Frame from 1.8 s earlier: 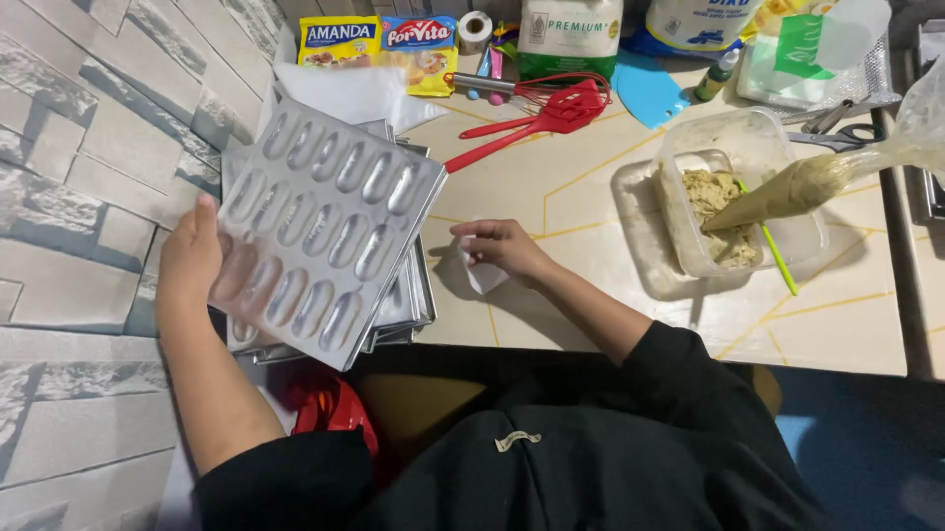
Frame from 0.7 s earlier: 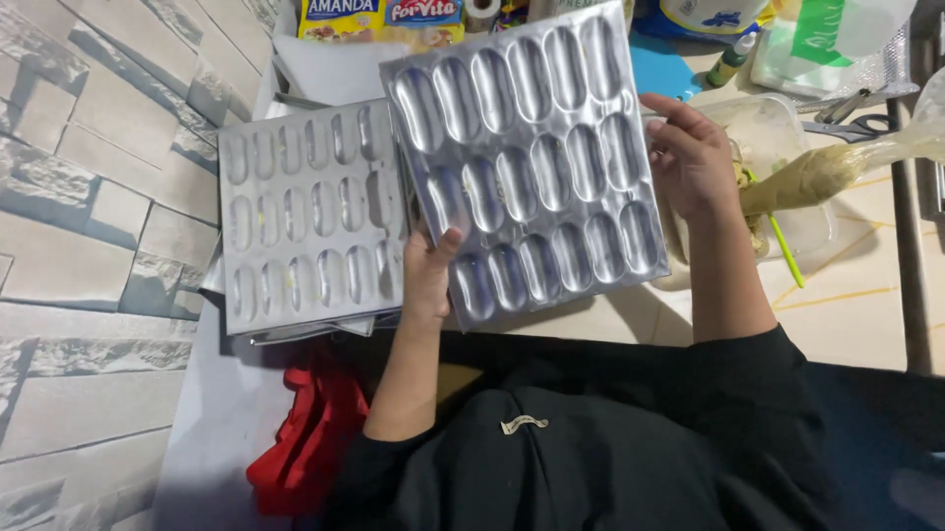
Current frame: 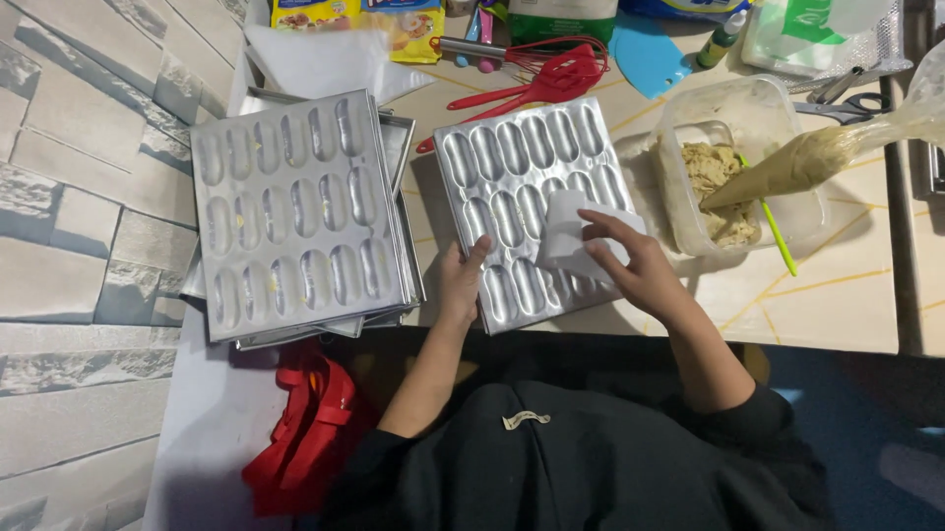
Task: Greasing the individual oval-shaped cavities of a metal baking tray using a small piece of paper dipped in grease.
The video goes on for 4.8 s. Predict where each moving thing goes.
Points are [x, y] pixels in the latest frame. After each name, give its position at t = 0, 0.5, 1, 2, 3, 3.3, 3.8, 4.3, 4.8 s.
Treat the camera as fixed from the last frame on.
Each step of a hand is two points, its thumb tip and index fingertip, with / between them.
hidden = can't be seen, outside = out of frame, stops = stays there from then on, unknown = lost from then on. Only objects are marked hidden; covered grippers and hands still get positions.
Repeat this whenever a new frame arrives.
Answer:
metal baking tray with oval cavities: [540, 214] [549, 210] [548, 207] [552, 211] [575, 211] [574, 212] [564, 197] stops
small white piece of paper: [586, 236] [600, 241] [592, 240] [540, 240] [567, 276] [559, 277] [541, 250] [529, 218] [508, 149]
left hand: [489, 229]/[483, 236] [505, 253]/[459, 224] [635, 273]/[616, 219] [494, 269]/[453, 238] [526, 289]/[526, 253] [517, 302]/[493, 258] [524, 325]/[500, 278] [527, 333]/[499, 275] [529, 334]/[497, 275]
right hand: [591, 246]/[581, 214] [647, 235]/[637, 219] [679, 271]/[656, 253] [499, 275]/[501, 231] [533, 314]/[523, 273] [533, 310]/[524, 271] [519, 296]/[500, 258] [499, 258]/[491, 218] [475, 180]/[473, 143]

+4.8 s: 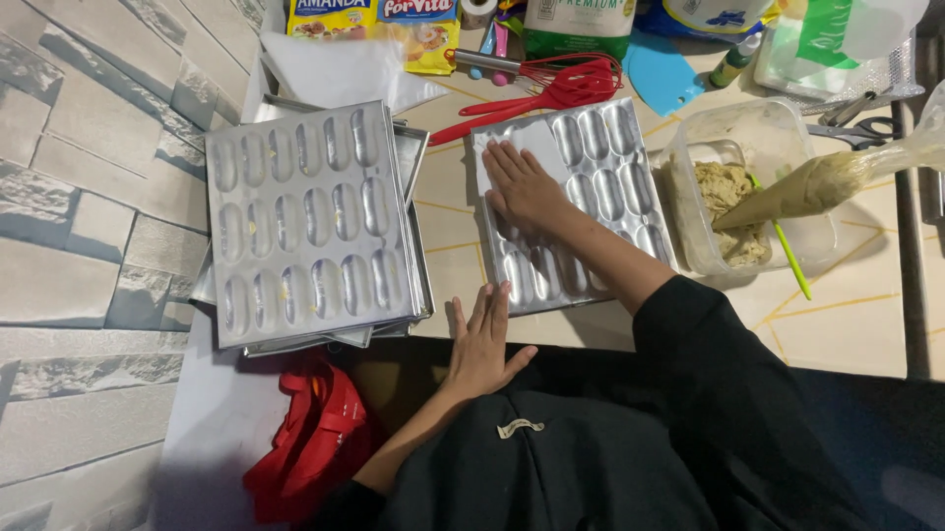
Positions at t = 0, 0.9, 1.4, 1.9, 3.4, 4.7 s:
small white piece of paper: [520, 162] [522, 142] [561, 132] [612, 133] [625, 270] [552, 185]
left hand: [537, 349]/[506, 289] [513, 228]/[495, 202] stops
right hand: [486, 193]/[484, 156] [488, 171]/[483, 137] [520, 155]/[530, 117] [561, 141]/[599, 102] [555, 312]/[602, 257] [508, 216]/[516, 176]

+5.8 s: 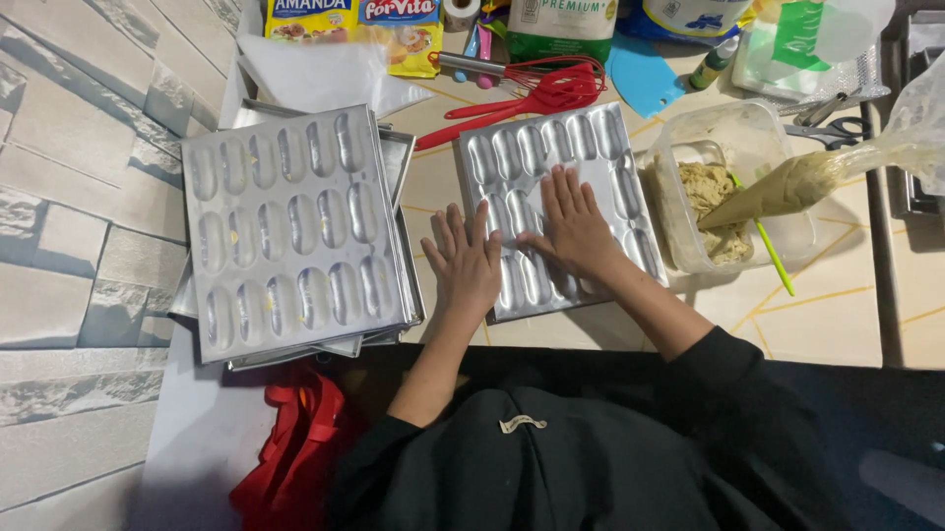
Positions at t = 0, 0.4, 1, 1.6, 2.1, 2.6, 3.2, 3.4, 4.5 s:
small white piece of paper: [573, 195] [585, 240] [614, 134] [580, 140] [596, 219] [599, 258] [580, 223] [593, 251] [641, 260]
right hand: [514, 239]/[545, 182] [524, 283]/[557, 226] [587, 134]/[616, 115] [540, 170]/[545, 138] [557, 262]/[566, 215] [627, 267]/[588, 232] [596, 258]/[574, 226] [604, 274]/[583, 250] [647, 289]/[639, 262]

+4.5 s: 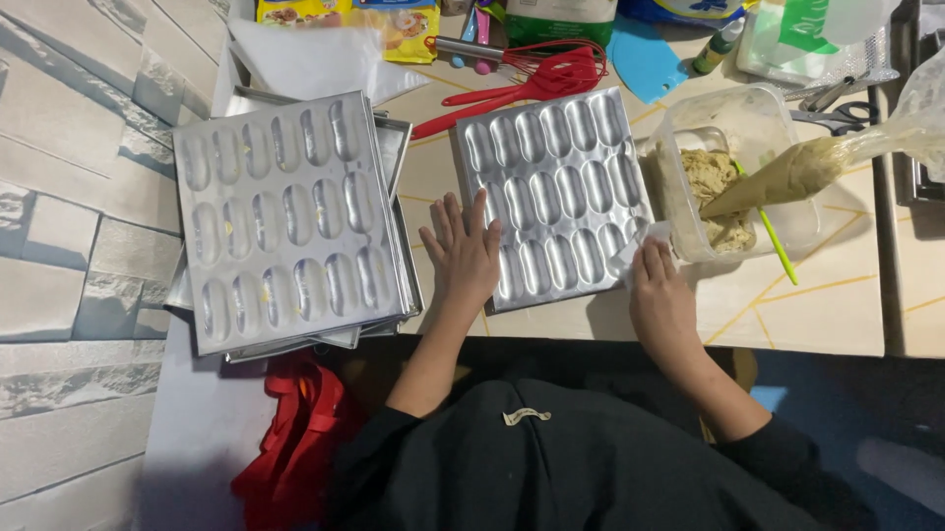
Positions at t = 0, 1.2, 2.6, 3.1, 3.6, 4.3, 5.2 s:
small white piece of paper: [642, 249] [521, 260] [617, 242] [622, 275] [572, 235] [575, 224] [461, 114]
left hand: [495, 218]/[480, 191] [497, 218]/[482, 192] [493, 219]/[480, 191] [494, 221]/[480, 193] [537, 217]/[544, 197] [574, 259]/[580, 226] [512, 309]/[496, 280]
right hand: [648, 279]/[640, 251] [495, 308]/[502, 261] [637, 272]/[608, 257] [622, 291]/[614, 289] [584, 221]/[579, 220] [575, 208]/[581, 208] [466, 123]/[455, 111]

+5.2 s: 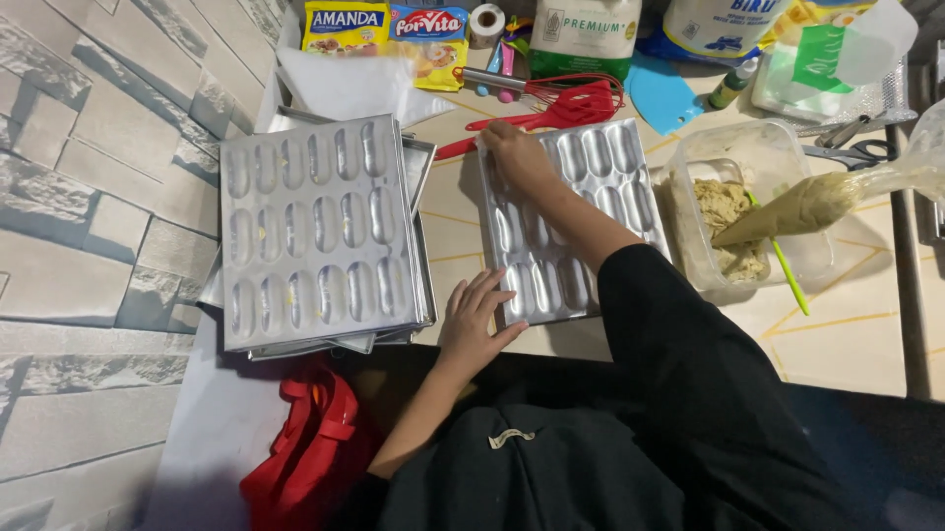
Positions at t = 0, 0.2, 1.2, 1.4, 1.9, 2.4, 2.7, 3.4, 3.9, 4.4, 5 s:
small white piece of paper: [487, 137] [503, 143] [525, 298] [537, 159] [543, 176] [563, 305] [567, 169] [579, 240] [596, 244] [591, 166] [620, 290]
left hand: [528, 325]/[513, 296] [529, 324]/[513, 293] [523, 327]/[498, 260] [532, 319]/[504, 269] [534, 319]/[512, 270] [536, 320]/[513, 270] [533, 319]/[512, 270] [536, 317]/[512, 269] [544, 324]/[519, 269] [550, 318]/[526, 264] [554, 320]/[527, 264]
right hand: [491, 146]/[482, 135] [498, 168]/[485, 149] [546, 287]/[530, 283] [552, 158]/[535, 153] [537, 198]/[523, 184] [564, 325]/[550, 313] [579, 166]/[558, 162] [567, 265]/[558, 247] [616, 247]/[598, 236] [575, 189]/[568, 171] [619, 315]/[598, 295]

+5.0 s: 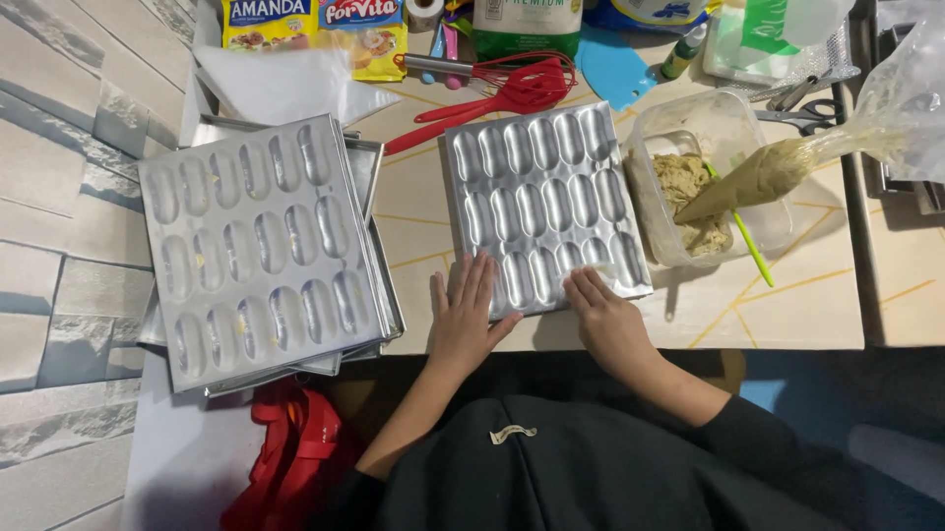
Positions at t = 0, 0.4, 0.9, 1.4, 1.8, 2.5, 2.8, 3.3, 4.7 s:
metal baking tray with oval cavities: [257, 252] [257, 252] [257, 252] [257, 252] [257, 252] [257, 252] [257, 252] [267, 249] [515, 191]
small white piece of paper: [589, 277] [533, 148] [555, 244] [582, 151] [601, 157] [632, 287] [633, 287] [636, 284] [672, 276]
left hand: [525, 316]/[492, 261] [523, 318]/[491, 261] [525, 318]/[493, 261] [524, 317]/[492, 260] [526, 314]/[494, 259] [523, 348]/[504, 293] [163, 367]/[162, 355] [183, 377]/[187, 367] [468, 308]/[462, 299]
right hand: [589, 303]/[567, 285] [552, 149]/[527, 141] [546, 271]/[532, 247] [601, 152]/[581, 136] [590, 178]/[575, 160] [633, 310]/[607, 288] [639, 317]/[610, 288] [640, 315]/[611, 287] [693, 283]/[672, 262]

